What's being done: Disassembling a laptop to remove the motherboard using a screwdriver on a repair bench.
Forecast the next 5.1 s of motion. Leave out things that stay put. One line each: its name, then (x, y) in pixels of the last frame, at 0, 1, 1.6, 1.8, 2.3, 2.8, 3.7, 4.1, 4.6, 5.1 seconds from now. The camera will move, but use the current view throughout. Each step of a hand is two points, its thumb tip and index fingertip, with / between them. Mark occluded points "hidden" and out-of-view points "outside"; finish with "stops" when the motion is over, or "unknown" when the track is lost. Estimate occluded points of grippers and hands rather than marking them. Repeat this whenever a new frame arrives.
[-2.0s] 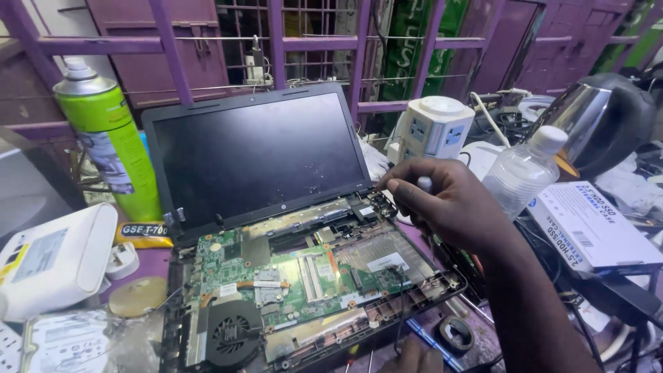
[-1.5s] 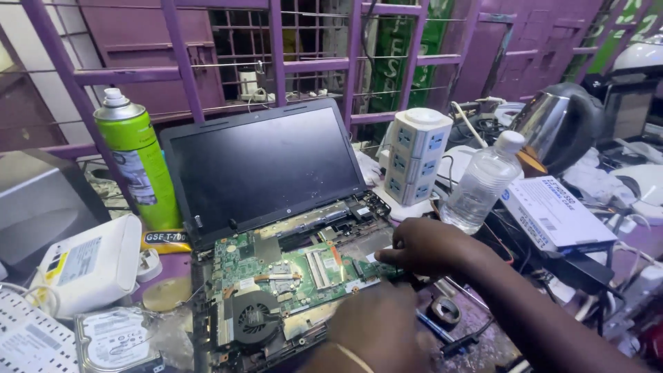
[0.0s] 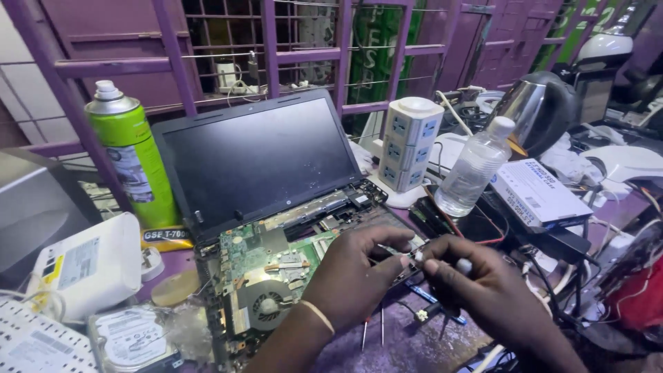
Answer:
clear-handled screwdriver: (463, 267) (444, 288) (453, 302) (452, 305) (478, 310) (472, 312) (492, 293) (500, 291) stops
thin black cable with white connector: (412, 256) (400, 266) (408, 276) (409, 282) (418, 282) (427, 299) (418, 303) stops
left hand: (407, 259)/(416, 239) (404, 266)/(405, 264) (414, 275)/(416, 270) (421, 281)/(425, 272) (423, 285)/(432, 281) (435, 302)/(430, 309) (413, 290)/(414, 310) (414, 291)/(416, 309) (417, 295)/(420, 310) (418, 296)/(421, 311)
right hand: (425, 267)/(423, 274) (408, 279)/(407, 291) (411, 295)/(414, 295) (410, 299)/(421, 305) (451, 312)/(443, 290) (437, 309)/(432, 299) (558, 284)/(513, 286) (569, 283)/(528, 282) (567, 286)/(525, 282) (566, 287)/(526, 285)

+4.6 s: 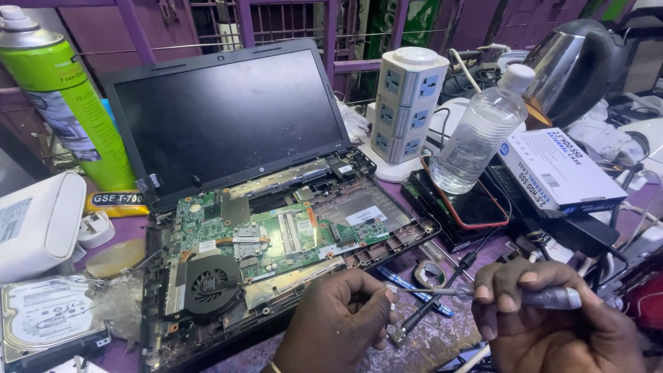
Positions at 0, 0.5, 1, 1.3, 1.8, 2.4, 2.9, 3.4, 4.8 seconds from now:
clear-handled screwdriver: (491, 295) (492, 297) (488, 295) (485, 295) (475, 285) stops
right hand: (590, 298)/(529, 288) (589, 300)/(530, 292) (584, 299)/(530, 292) (577, 296)/(528, 289) (565, 290)/(510, 263) (558, 288)/(519, 273) (554, 289)/(523, 279) (554, 290)/(523, 282) (556, 286)/(520, 274)

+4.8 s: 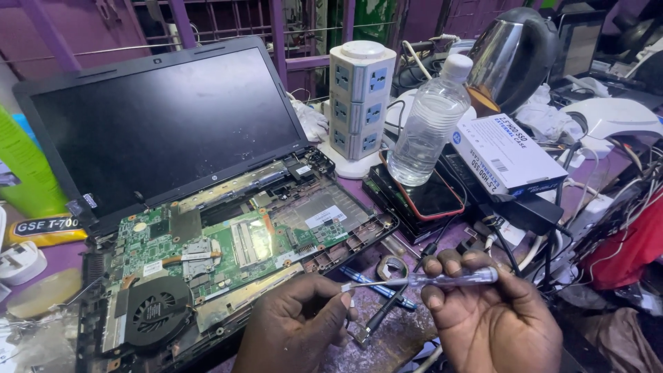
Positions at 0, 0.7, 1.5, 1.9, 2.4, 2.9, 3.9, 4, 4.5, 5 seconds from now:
clear-handled screwdriver: (427, 279) (441, 288) (446, 290) (446, 294) (442, 293) (438, 287) (436, 287) (435, 286) (440, 289) (432, 290)
right hand: (504, 273)/(471, 264) (534, 293)/(473, 226) (537, 298)/(469, 237) (539, 299)/(477, 233) (532, 293)/(467, 239) (523, 287)/(459, 233) (522, 282)/(457, 228) (522, 280)/(455, 226) (530, 285)/(450, 262) (522, 290)/(472, 300)

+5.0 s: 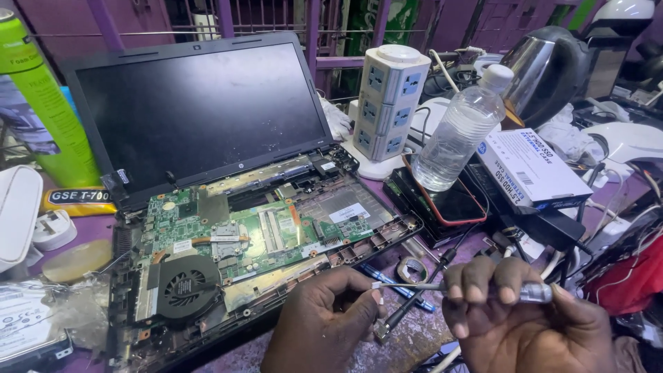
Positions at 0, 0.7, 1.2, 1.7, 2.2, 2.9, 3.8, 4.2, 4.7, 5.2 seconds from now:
clear-handled screwdriver: (466, 290) (464, 278) (460, 276) (459, 272) (458, 269) (457, 267) (455, 274) (456, 273) (454, 267) (449, 267)
thin black cable with white connector: (379, 293) (378, 295) (376, 293) (376, 294) (374, 291) (372, 290) (374, 292) (374, 289) (371, 284) (366, 283)
left hand: (379, 292)/(384, 308) (378, 290)/(381, 310) (377, 290)/(380, 310) (377, 290)/(381, 309) (377, 288)/(375, 306) (373, 288)/(376, 303) (373, 290)/(376, 306) (375, 288)/(377, 303) (373, 282)/(374, 299) (368, 282)/(371, 301)
right hand: (561, 296)/(507, 302) (554, 271)/(493, 270) (554, 272)/(498, 277) (549, 260)/(500, 272) (553, 253)/(465, 212) (550, 256)/(478, 221) (550, 269)/(482, 253) (550, 269)/(495, 258) (541, 262)/(493, 245) (539, 263)/(476, 245)

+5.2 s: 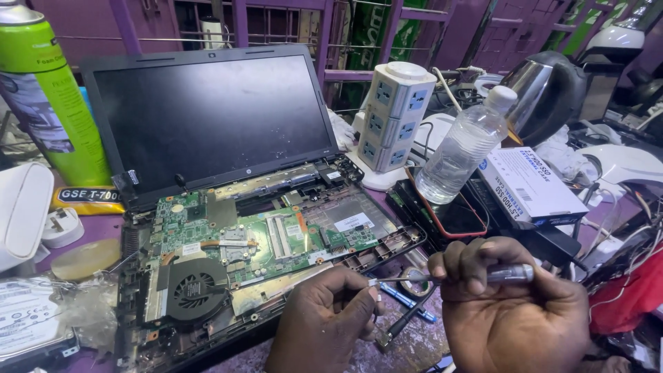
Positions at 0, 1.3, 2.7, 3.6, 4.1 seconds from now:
clear-handled screwdriver: (460, 277) (463, 288) (462, 290) (469, 292) (502, 325)
thin black cable with white connector: (375, 290) (376, 290) (377, 290) (378, 291) (392, 306)
left hand: (377, 289)/(380, 308) (378, 287)/(378, 305) (378, 289)/(378, 307) (379, 291)/(379, 306) (394, 306)/(396, 315)
right hand: (547, 275)/(487, 256) (553, 301)/(468, 255) (553, 303)/(471, 262) (559, 305)/(478, 265) (457, 315)/(440, 290)

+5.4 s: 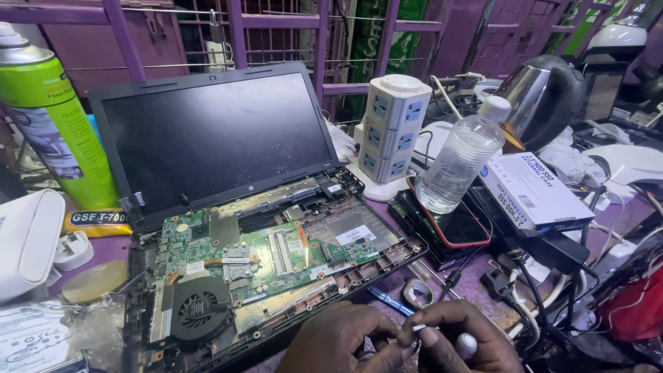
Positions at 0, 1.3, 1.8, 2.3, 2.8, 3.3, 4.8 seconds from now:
clear-handled screwdriver: (465, 346) (374, 225) (370, 228) (366, 232) (368, 230) (369, 227) (368, 246)
left hand: (407, 351)/(404, 339) (403, 340)/(384, 307) (404, 354)/(383, 317) (403, 354)/(384, 316) (404, 361)/(382, 320) (399, 362)/(382, 319) (377, 352)/(375, 336)
right hand: (424, 333)/(417, 324) (363, 232)/(361, 242) (358, 235)/(357, 242) (357, 240)/(355, 244) (358, 237)/(358, 245) (362, 236)/(355, 239) (367, 256)/(370, 257)

